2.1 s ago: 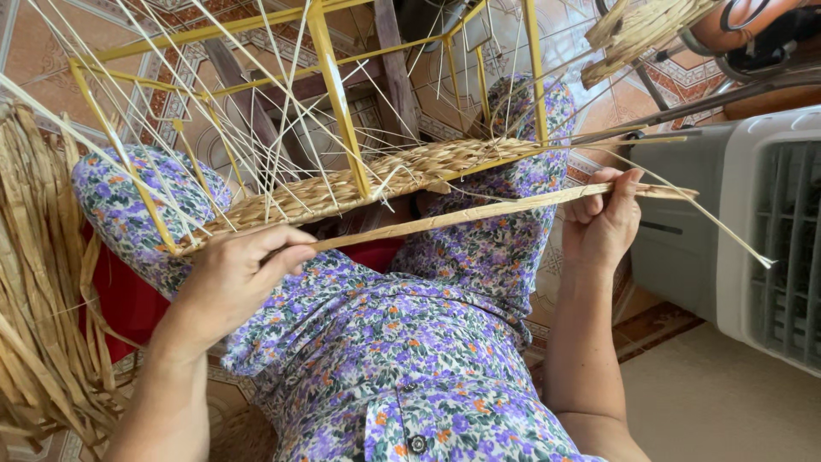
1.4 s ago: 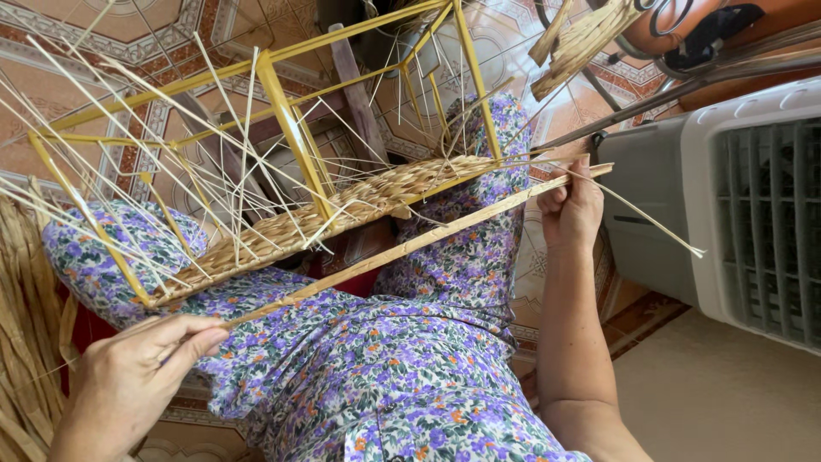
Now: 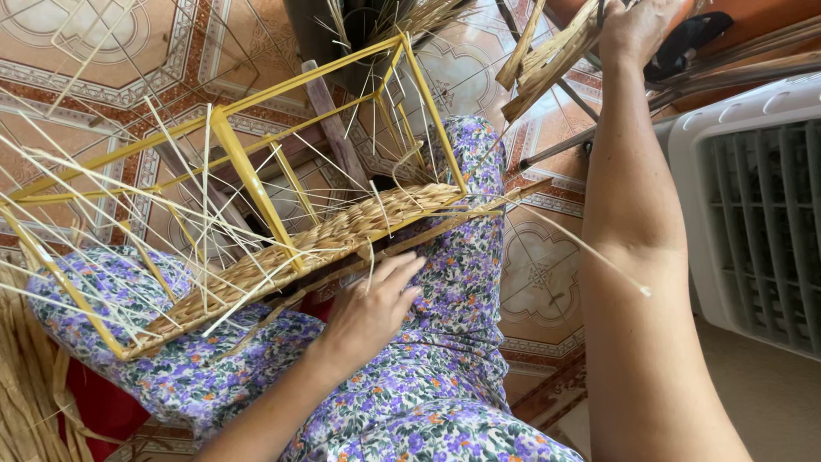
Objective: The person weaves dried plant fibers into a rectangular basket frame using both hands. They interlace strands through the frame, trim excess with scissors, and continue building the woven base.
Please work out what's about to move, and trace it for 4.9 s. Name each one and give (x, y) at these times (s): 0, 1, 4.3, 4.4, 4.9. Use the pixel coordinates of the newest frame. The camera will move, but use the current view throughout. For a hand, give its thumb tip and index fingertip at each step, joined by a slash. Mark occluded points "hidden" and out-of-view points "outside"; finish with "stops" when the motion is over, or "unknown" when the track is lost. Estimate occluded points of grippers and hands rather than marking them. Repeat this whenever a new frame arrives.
long dried fiber strand: (378, 255) (364, 294) hidden hidden hidden
wide dried fiber strand: hidden hidden (343, 118) (332, 186) (265, 297)
left hand: (414, 294)/(415, 266) (321, 352)/(330, 341) outside outside (278, 361)/(288, 315)
right hand: outside outside (487, 271)/(481, 240) (467, 290)/(458, 258) (399, 354)/(379, 314)

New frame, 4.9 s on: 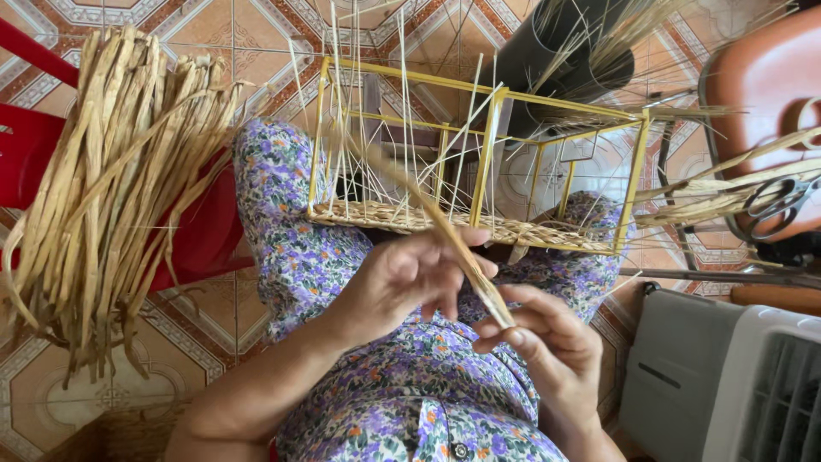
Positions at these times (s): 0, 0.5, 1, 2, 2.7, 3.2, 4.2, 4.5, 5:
wide dried fiber strand: (443, 225) (442, 156) (508, 233) (518, 298) (560, 336) (488, 323) (497, 310) (501, 320) (501, 319)
black-handled metal scissors: (785, 196) (785, 196) (785, 196) (785, 196) (785, 196) (771, 184) (557, 357) (521, 308) (515, 307)
left hand: (447, 275)/(470, 245) (459, 197)/(463, 205) (503, 277)/(482, 280) (488, 343)/(468, 340) (553, 341)/(562, 320) (508, 297)/(517, 287) (501, 265)/(491, 270) (502, 284)/(491, 283) (497, 293)/(488, 295)
right hand: (512, 333)/(508, 293) (484, 344)/(470, 351) (504, 250)/(508, 246) (585, 228)/(576, 223) (638, 384)/(603, 348) (757, 201)/(775, 200) (530, 412)/(555, 326) (481, 357)/(526, 274) (484, 354)/(516, 276)

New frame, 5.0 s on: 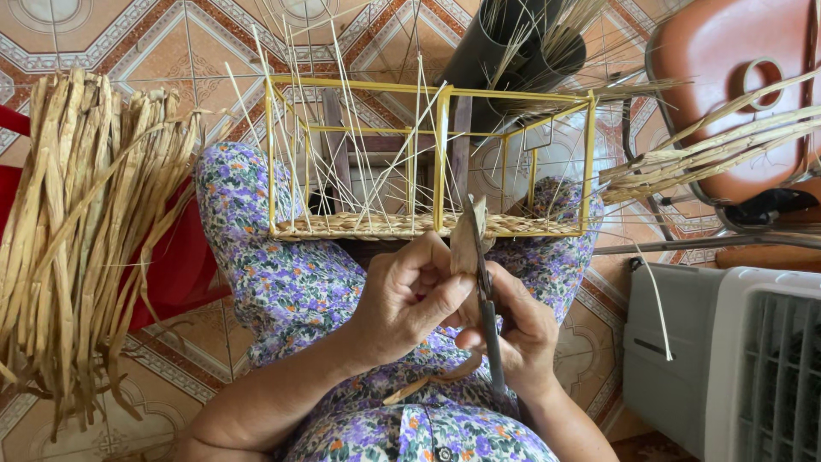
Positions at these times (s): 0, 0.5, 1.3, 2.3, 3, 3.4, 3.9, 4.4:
wide dried fiber strand: (468, 308) (480, 310) (451, 297) (474, 321) (463, 319) (460, 317) (458, 311) (471, 318)
black-handled metal scissors: (486, 295) (511, 272) (523, 310) (496, 306) (502, 287) (499, 279) (484, 284) (485, 288)
left hand: (462, 283)/(454, 286) (462, 288)/(478, 273) (447, 261)/(441, 256) (482, 288)/(466, 285) (471, 279)/(474, 269) (469, 278)/(467, 264) (463, 272)/(455, 264) (473, 280)/(463, 273)
right hand: (459, 345)/(486, 265) (483, 325)/(478, 265) (481, 353)/(501, 281) (471, 350)/(472, 292) (472, 328)/(469, 285) (462, 316)/(474, 270) (444, 329)/(485, 259) (447, 332)/(484, 264)

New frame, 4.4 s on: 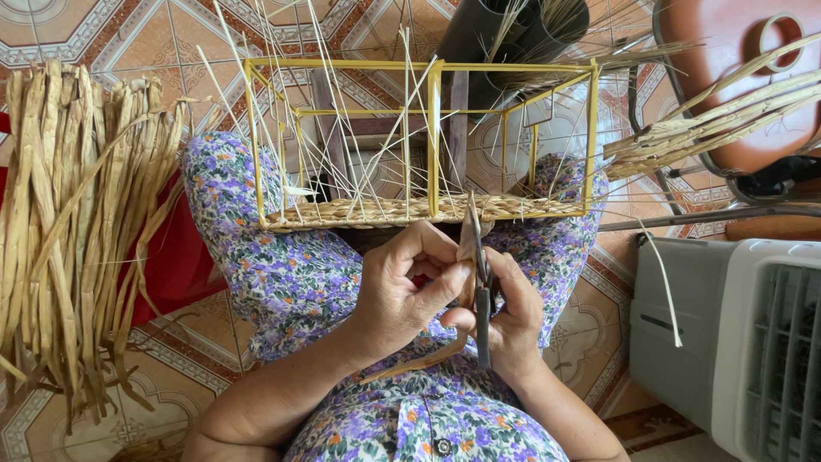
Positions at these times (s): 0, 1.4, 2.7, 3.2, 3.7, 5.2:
yellow wire basket frame with woven base: (427, 144) (427, 144) (427, 144) (427, 144) (419, 160) (412, 164)
wide dried fiber strand: (464, 308) (419, 236) (525, 302) (502, 283) (504, 243) (519, 248)
black-handled metal scissors: (480, 276) (811, 178) hidden hidden hidden hidden
left hand: (466, 269)/(455, 262) (412, 243)/(429, 247) (497, 312)/(485, 305) (445, 288)/(434, 288) (466, 231)/(457, 199) (473, 221)/(470, 217)
right hand: (441, 322)/(479, 251) (784, 170)/(797, 164) (575, 295)/(552, 293) (572, 303)/(560, 304) (519, 253)/(525, 241) (489, 225)/(494, 216)

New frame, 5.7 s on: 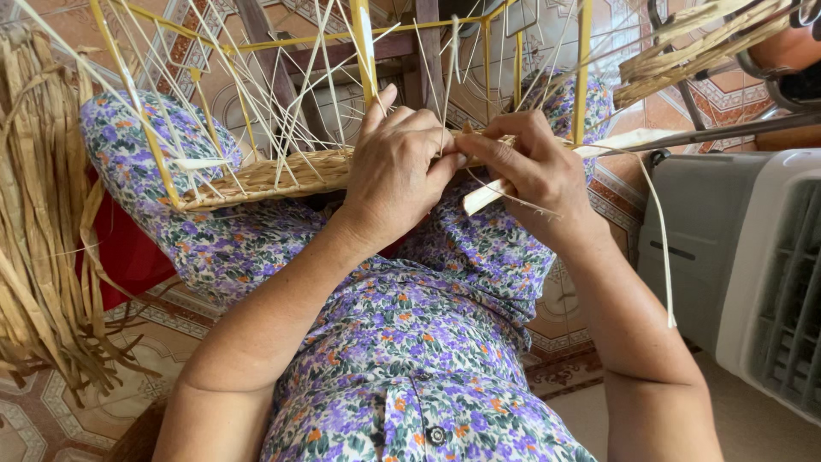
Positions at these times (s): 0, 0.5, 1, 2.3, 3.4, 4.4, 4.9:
wide dried fiber strand: (564, 157) (511, 146) (506, 141) (514, 188) (631, 189) (632, 162) (672, 119)
left hand: (460, 157)/(449, 158) (470, 173)/(453, 155) (463, 164)/(456, 136) (468, 170)/(472, 134) (475, 162)/(460, 159) (466, 157)/(459, 154) (470, 156)/(461, 159)
right hand: (500, 151)/(464, 133) (483, 159)/(491, 141) (490, 151)/(497, 129) (473, 174)/(465, 187) (504, 168)/(523, 160) (517, 160)/(516, 149) (512, 151)/(504, 141)

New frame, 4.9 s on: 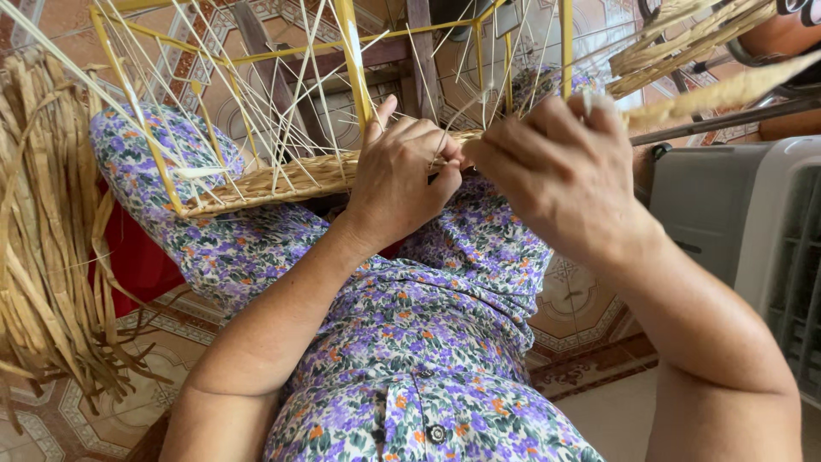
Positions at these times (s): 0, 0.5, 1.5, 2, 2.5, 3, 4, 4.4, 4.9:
wide dried fiber strand: (648, 115) (604, 30) (486, 54) (490, 58) (475, 58) (472, 62) (466, 99) (541, 279) (568, 241)
left hand: (456, 161)/(448, 164) (454, 156)/(442, 158) (453, 150)/(438, 161) (454, 150)/(439, 159) (453, 155)/(440, 145) (451, 174)/(441, 136) (461, 151)/(446, 148) (464, 153)/(441, 149) (456, 168)/(455, 155)
right hand: (493, 154)/(484, 145) (584, 197)/(568, 185) (483, 105)/(473, 74) unknown

